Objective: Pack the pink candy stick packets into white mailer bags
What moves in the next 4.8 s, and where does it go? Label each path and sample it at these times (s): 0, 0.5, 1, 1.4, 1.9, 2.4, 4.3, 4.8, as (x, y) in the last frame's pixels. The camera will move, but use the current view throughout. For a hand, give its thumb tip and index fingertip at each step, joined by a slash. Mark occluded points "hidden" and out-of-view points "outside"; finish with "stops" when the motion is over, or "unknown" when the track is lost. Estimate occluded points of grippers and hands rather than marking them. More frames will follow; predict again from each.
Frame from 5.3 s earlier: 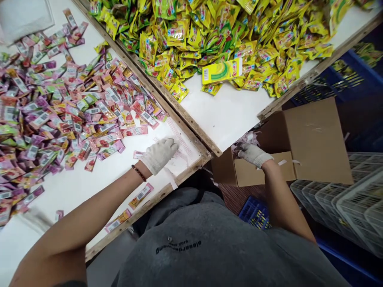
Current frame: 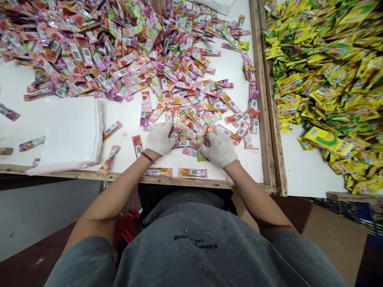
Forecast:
bunch of pink candy packets: hidden (235, 132) (223, 132) (216, 132) (181, 146) hidden (176, 142) (146, 144)
handful of pink candy packets: hidden (174, 140) (203, 144) (207, 154) (167, 143) (162, 167) (131, 130) (153, 112)
left hand: (177, 136)/(171, 135) (175, 141)/(176, 139) (196, 145)/(204, 140) (202, 158)/(204, 156) (162, 147)/(164, 140) (153, 171)/(158, 166) (131, 139)/(130, 135) (155, 120)/(148, 111)
right hand: (198, 144)/(206, 145) (230, 125)/(234, 124) unknown

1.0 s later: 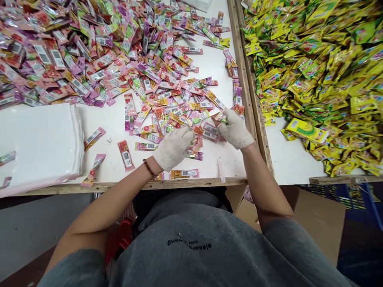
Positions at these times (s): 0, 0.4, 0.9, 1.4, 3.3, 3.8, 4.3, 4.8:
bunch of pink candy packets: (211, 132) (204, 132) (170, 149) hidden (164, 146) (133, 150) (152, 180) (171, 163)
handful of pink candy packets: (191, 145) (197, 155) (155, 147) (152, 172) (115, 137) (138, 117) (130, 124) (140, 146)
left hand: (184, 147)/(192, 142) (193, 159)/(194, 156) (150, 152)/(152, 144) (142, 178)/(148, 172) (116, 147)/(115, 143) (140, 125)/(132, 115) (127, 134)/(127, 120) (137, 151)/(134, 144)

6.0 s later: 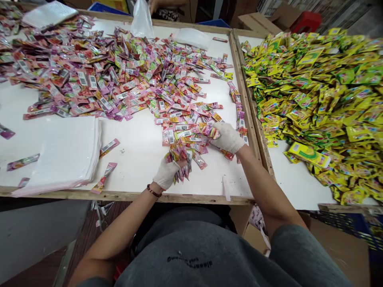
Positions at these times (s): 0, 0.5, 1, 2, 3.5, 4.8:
bunch of pink candy packets: (208, 132) (183, 153) (181, 159) (176, 168) (181, 170) (170, 125)
white mailer bag: hidden hidden hidden (147, 156) (149, 147) (147, 153)
right hand: (209, 139)/(208, 133) (170, 169)/(180, 143) unknown

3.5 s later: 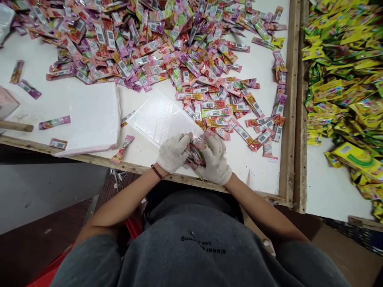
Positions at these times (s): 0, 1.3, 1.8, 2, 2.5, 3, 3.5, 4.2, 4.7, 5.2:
bunch of pink candy packets: (196, 151) (201, 95) (184, 54) (177, 14) (185, 20) hidden hidden hidden hidden hidden
white mailer bag: (165, 122) (171, 126) (163, 104) (171, 90) (172, 83) (167, 109) (175, 113) (176, 117) (177, 120) (176, 121)
left hand: (188, 144)/(192, 136) (168, 98)/(164, 105) (148, 70)/(146, 83) unknown
right hand: (190, 160)/(193, 146) (202, 90)/(205, 101) (192, 65)/(211, 76) (193, 48)/(209, 59) (197, 35)/(215, 49) (193, 151)/(195, 155) (171, 154)/(171, 149) (183, 149)/(182, 150) (207, 158)/(201, 160) (203, 159)/(200, 161)

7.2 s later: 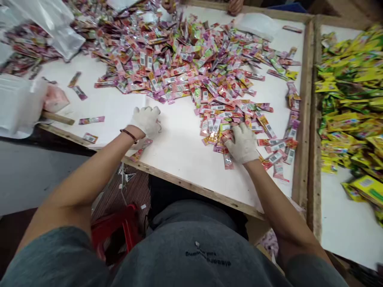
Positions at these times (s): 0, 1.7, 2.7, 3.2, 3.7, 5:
right hand: (225, 137)/(231, 125) (231, 144)/(231, 136) (227, 129)/(225, 128) (231, 143)/(223, 141) (243, 124)/(249, 121) unknown

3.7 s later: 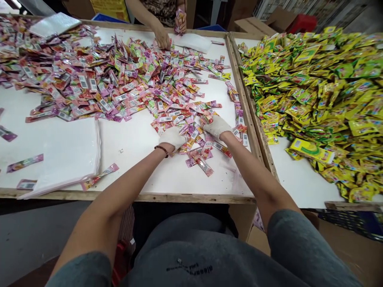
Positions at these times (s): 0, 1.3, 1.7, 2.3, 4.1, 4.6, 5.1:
handful of pink candy packets: (184, 136) (180, 135) (183, 138) (189, 140) (205, 161) (205, 149) (202, 151)
handful of pink candy packets: (205, 120) hidden (214, 142) (204, 149) (241, 108) (233, 134) (237, 132)
left hand: (186, 139)/(180, 136) (188, 140)/(188, 133) (196, 146)/(190, 144) (186, 146)/(185, 140) (198, 166)/(202, 158) (196, 150)/(198, 144) (195, 152)/(195, 147)

